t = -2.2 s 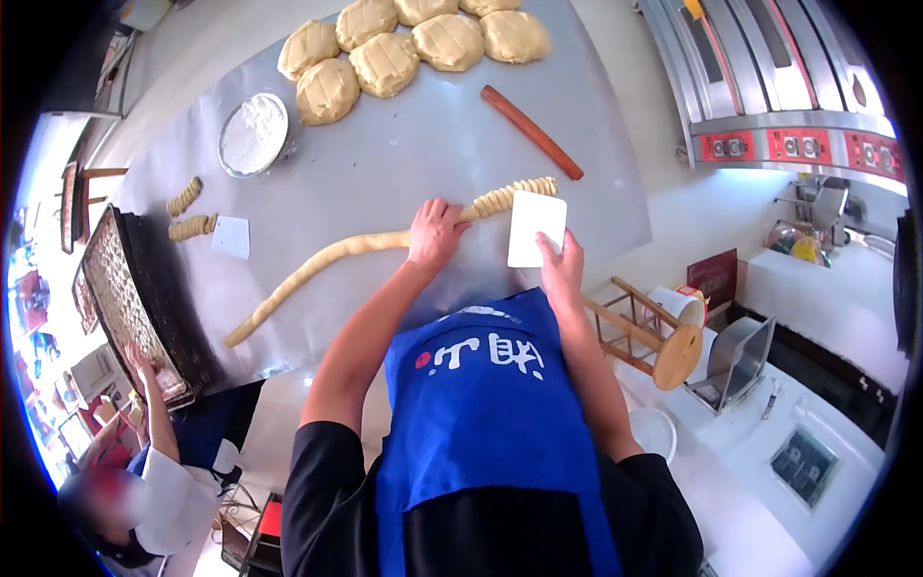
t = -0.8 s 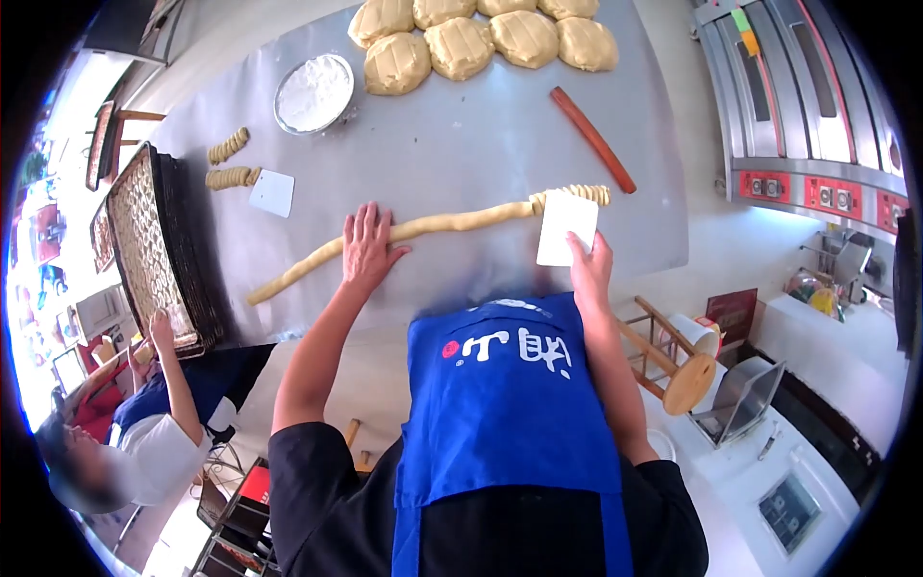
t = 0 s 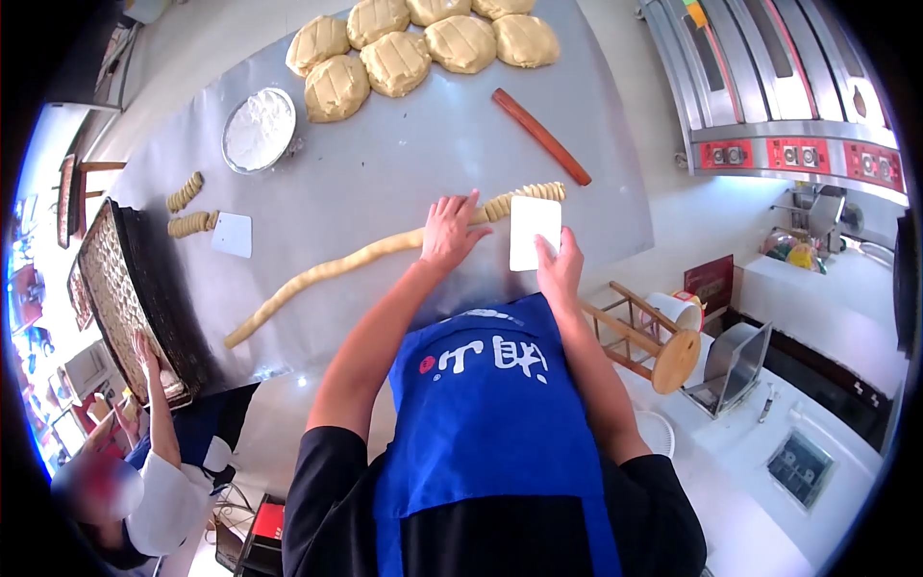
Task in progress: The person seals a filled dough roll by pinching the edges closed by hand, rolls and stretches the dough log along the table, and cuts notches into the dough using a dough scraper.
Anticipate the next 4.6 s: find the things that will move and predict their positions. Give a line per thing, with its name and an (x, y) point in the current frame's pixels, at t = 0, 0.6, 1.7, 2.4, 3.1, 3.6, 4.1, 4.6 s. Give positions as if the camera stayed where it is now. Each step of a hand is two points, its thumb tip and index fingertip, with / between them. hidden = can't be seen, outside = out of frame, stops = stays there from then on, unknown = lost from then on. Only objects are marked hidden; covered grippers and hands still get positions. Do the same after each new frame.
white plastic dough scraper: (535, 232) (495, 211) (489, 207) (476, 210) (464, 214) (459, 218) (453, 221) (447, 222)
left hand: (483, 227)/(476, 203) (475, 217)/(471, 210) (468, 219)/(465, 211) (465, 224)/(462, 217) (459, 226)/(455, 218) (452, 228)/(449, 221) (447, 229)/(441, 224) (442, 234)/(436, 227)
right hand: (538, 234)/(548, 233) (498, 225)/(508, 228) (492, 224)/(501, 219) (483, 222)/(491, 217) (470, 231)/(475, 225) (468, 234)/(473, 227) (462, 236)/(467, 229) (456, 236)/(461, 228)

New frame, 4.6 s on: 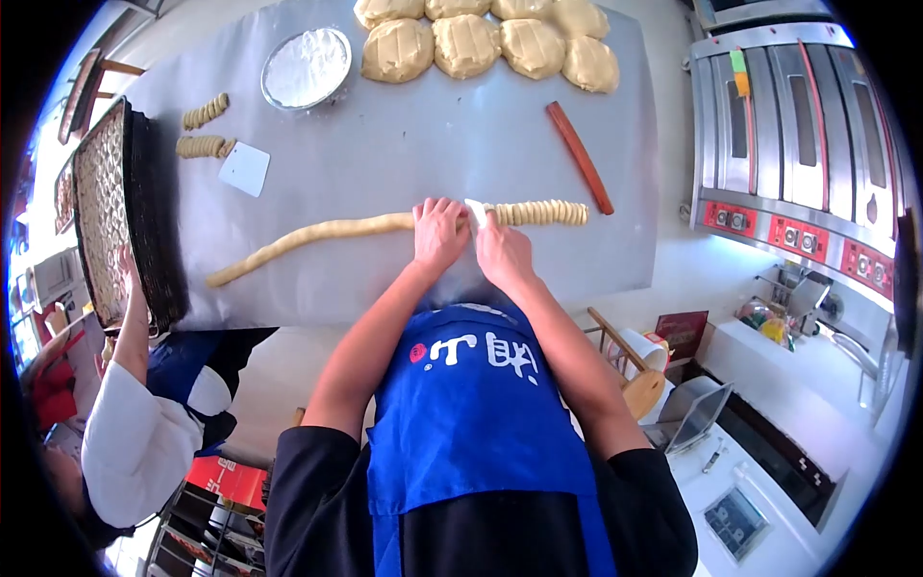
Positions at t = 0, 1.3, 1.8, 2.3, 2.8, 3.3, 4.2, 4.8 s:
long dough log: (395, 222) (387, 221) (384, 223) (380, 224) (376, 225) (384, 225) (385, 227) (392, 222)
white plastic dough scraper: (476, 213) (458, 208) (452, 209) (444, 209) (436, 210) (490, 244) (507, 247) (515, 244)
left hand: (466, 224)/(462, 216) (450, 221)/(448, 212) (442, 225)/(442, 217) (438, 228)/(435, 216) (431, 227)/(429, 212) (405, 241)/(395, 218) (352, 256)/(325, 230) (305, 267)/(276, 250)
right hand: (481, 230)/(487, 224) (457, 225)/(467, 218) (453, 227)/(461, 218) (441, 227)/(451, 218) (433, 231)/(443, 221) (499, 242)/(510, 231) (520, 245)/(523, 237) (530, 242)/(530, 233)

